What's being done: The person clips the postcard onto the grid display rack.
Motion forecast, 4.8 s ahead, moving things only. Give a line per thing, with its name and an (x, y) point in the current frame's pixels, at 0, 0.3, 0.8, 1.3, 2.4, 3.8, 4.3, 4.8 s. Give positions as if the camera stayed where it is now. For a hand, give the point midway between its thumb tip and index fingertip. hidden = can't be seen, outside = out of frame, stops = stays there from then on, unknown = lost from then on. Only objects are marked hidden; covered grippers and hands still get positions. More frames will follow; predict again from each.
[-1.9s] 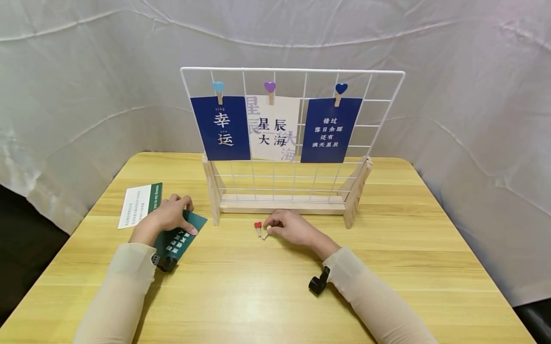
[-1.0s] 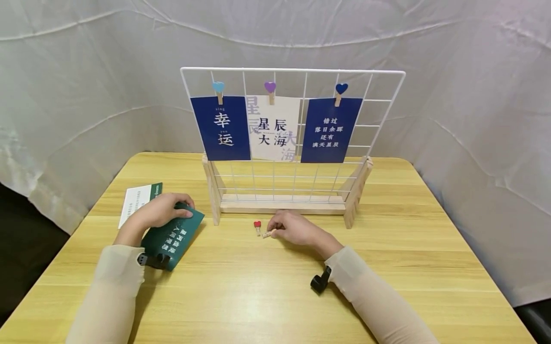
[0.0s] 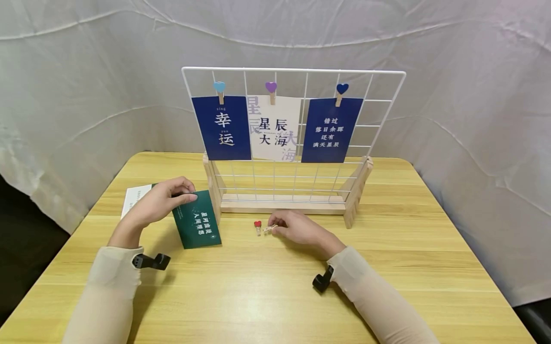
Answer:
dark green postcard: (196, 220) (199, 219) (204, 217) (212, 205) (233, 196) (251, 192) (254, 191) (259, 191)
pale wooden clip: (269, 229) (271, 227) (273, 224) (275, 220) (279, 205) (274, 190) (274, 185) (271, 179)
left hand: (197, 195) (200, 191) (203, 189) (202, 185) (211, 185) (226, 188) (230, 187) (234, 183)
right hand: (272, 229) (273, 228) (273, 224) (274, 219) (280, 204) (277, 188) (276, 180) (273, 174)

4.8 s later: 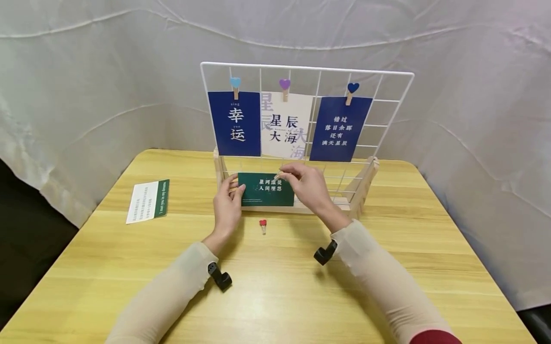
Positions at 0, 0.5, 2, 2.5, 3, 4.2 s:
pale wooden clip: (280, 177) (277, 173) (269, 174) stops
right hand: (281, 172) (277, 169) (269, 168) (268, 168) (278, 176) (277, 199)

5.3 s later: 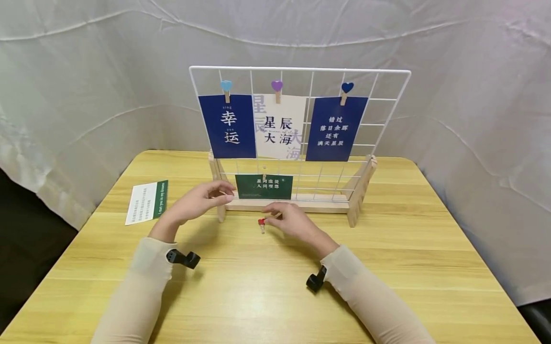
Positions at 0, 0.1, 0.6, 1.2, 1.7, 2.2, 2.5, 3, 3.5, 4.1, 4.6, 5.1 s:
white postcard with green stripe: (147, 202) (147, 202) (147, 202) (147, 202) (149, 202) (148, 201) (147, 202) (148, 204) (148, 205) (155, 191) (161, 185) (161, 174)
left hand: (235, 194) (230, 194) (200, 184) (166, 185) (146, 198) (141, 199) (142, 203) (143, 207) (140, 203) (141, 186) (145, 179) (145, 169)
right hand: (264, 216) (264, 219) (263, 224) (262, 226) (263, 228) (265, 232) (264, 233) (263, 234) (263, 236) (266, 234) stops

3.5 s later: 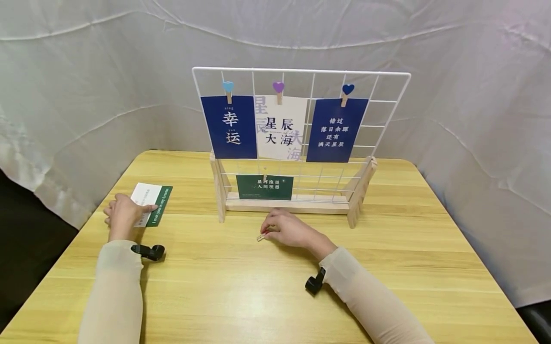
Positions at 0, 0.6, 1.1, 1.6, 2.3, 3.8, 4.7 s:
white postcard with green stripe: (150, 204) (157, 190) (162, 185) (164, 174) (160, 160) (209, 171) (239, 189)
red heart wooden clip: (263, 235) (266, 232) (267, 231) (269, 228) (268, 227) (279, 205) (291, 196)
left hand: (141, 202) (142, 186) (146, 179) (146, 169) (143, 159) (190, 167) (224, 180)
right hand: (264, 236) (267, 234) (265, 235) (265, 231) (266, 226) (278, 206) (291, 195)

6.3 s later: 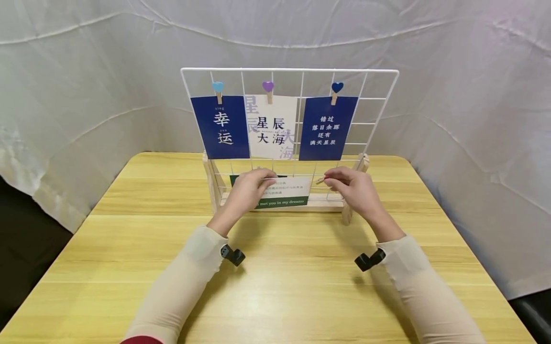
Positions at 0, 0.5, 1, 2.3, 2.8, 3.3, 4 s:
white postcard with green stripe: (283, 192) (294, 195) (306, 189) stops
left hand: (278, 179) (290, 182) (300, 178) (311, 175) stops

